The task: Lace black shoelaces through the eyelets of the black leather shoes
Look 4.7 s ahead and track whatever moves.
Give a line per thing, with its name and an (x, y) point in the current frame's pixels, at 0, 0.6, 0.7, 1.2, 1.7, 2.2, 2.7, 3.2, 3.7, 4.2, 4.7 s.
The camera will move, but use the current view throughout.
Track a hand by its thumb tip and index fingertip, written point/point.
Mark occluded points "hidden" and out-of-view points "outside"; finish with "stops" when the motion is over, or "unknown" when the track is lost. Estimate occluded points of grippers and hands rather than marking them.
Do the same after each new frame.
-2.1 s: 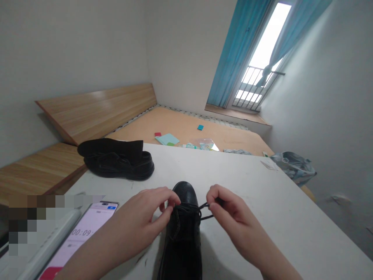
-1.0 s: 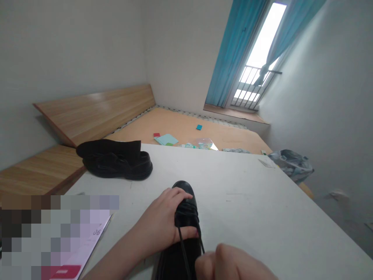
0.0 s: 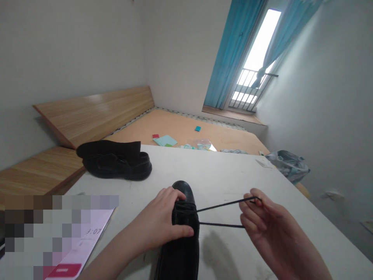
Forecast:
black shoelace: (223, 205) (195, 169) (190, 169) (195, 188) (176, 187) (180, 207) (176, 200) (184, 210) (183, 215) stops
left hand: (188, 231)/(185, 203) (182, 193)/(189, 180) (178, 188)/(183, 181) (189, 198)/(191, 192) (185, 188)/(187, 206) (182, 186)/(190, 199) (185, 201)/(191, 222) (173, 194)/(161, 216) (160, 206)/(161, 194) (170, 217)/(161, 232) (165, 208)/(161, 230)
right hand: (259, 197)/(263, 209) (206, 154)/(215, 166) (202, 153)/(210, 163) (193, 157)/(190, 153) (179, 176)/(172, 167) (186, 214)/(189, 217) (188, 202)/(191, 211) (214, 188)/(212, 200) (204, 212)/(200, 209) (203, 218)/(204, 227) (206, 224)/(207, 233)

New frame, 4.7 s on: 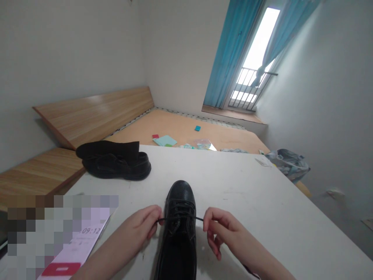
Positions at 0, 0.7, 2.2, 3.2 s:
black shoelace: (181, 215) (183, 212) (186, 209) (182, 211)
left hand: (163, 207)/(160, 228) (182, 215)/(186, 212) (178, 217)/(189, 212) (163, 216)/(164, 224)
right hand: (204, 223)/(205, 231) (189, 201)/(188, 213) (184, 218)/(189, 227) (206, 215)/(200, 217)

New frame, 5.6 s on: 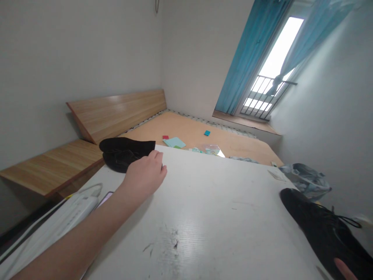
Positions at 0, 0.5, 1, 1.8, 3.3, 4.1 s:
black leather shoe: (124, 161) (145, 165) (188, 225) (183, 237) (183, 237) (194, 239)
black insole: (127, 145) (127, 145) (127, 145) (201, 222) (199, 221) (218, 223)
black shoelace: hidden hidden (194, 209) (183, 190) (248, 222) (248, 222)
left hand: (163, 163)/(161, 158) (163, 175)/(164, 176) (190, 271)/outside (175, 201)/(178, 191) (186, 193)/(184, 207) (200, 210)/(203, 211)

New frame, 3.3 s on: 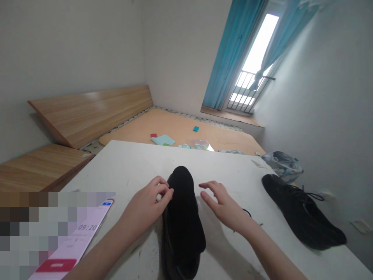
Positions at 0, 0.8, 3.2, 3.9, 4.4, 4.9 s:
black leather shoe: (171, 237) (180, 234) (193, 244) (192, 239) (190, 230) (190, 231)
black insole: (186, 215) (204, 215) hidden hidden hidden hidden
left hand: (172, 189)/(171, 204) (186, 205)/(189, 205) (176, 252)/(188, 203) stops
right hand: (201, 193)/(199, 189) (194, 199)/(201, 205) (173, 249)/(162, 231) unknown

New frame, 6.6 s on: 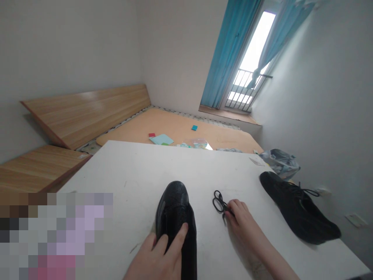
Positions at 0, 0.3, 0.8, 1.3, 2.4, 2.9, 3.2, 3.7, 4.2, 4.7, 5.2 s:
black shoelace: (220, 203) (209, 195) (174, 173) (153, 134) (201, 212) (202, 213) (203, 214) (189, 192) (169, 147) (169, 148) (185, 203)
right hand: (227, 210)/(228, 214) (210, 185)/(210, 192) (197, 175)/(193, 175) (228, 166)/(229, 161) (187, 202)/(190, 194) (189, 204)/(190, 196) (192, 205)/(189, 198) (191, 181)/(193, 195) (177, 195)/(172, 189) (151, 205)/(151, 213) (158, 192)/(167, 195)

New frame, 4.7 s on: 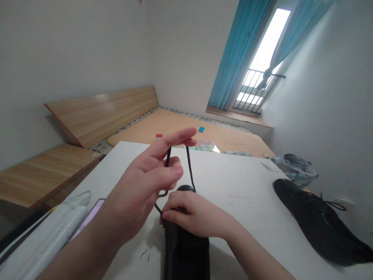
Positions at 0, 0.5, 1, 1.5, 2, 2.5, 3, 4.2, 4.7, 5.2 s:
black shoelace: (189, 158) (205, 217) (171, 191) (184, 187) (171, 193) (175, 205) (177, 208) (190, 215) (210, 206) (204, 205)
left hand: (179, 164)/(191, 135) (176, 189)/(185, 193) (157, 184)/(152, 197) (174, 192)/(172, 204) (159, 201)/(161, 207) (165, 206)/(167, 213) unknown
right hand: (164, 213)/(164, 221) (172, 200)/(181, 203) (184, 194)/(180, 197) (173, 192)/(178, 187) (183, 210)/(184, 215) (184, 217)/(176, 217) (182, 217)/(176, 216) (187, 204)/(183, 206) (209, 168)/(209, 175) (204, 179)/(206, 175)

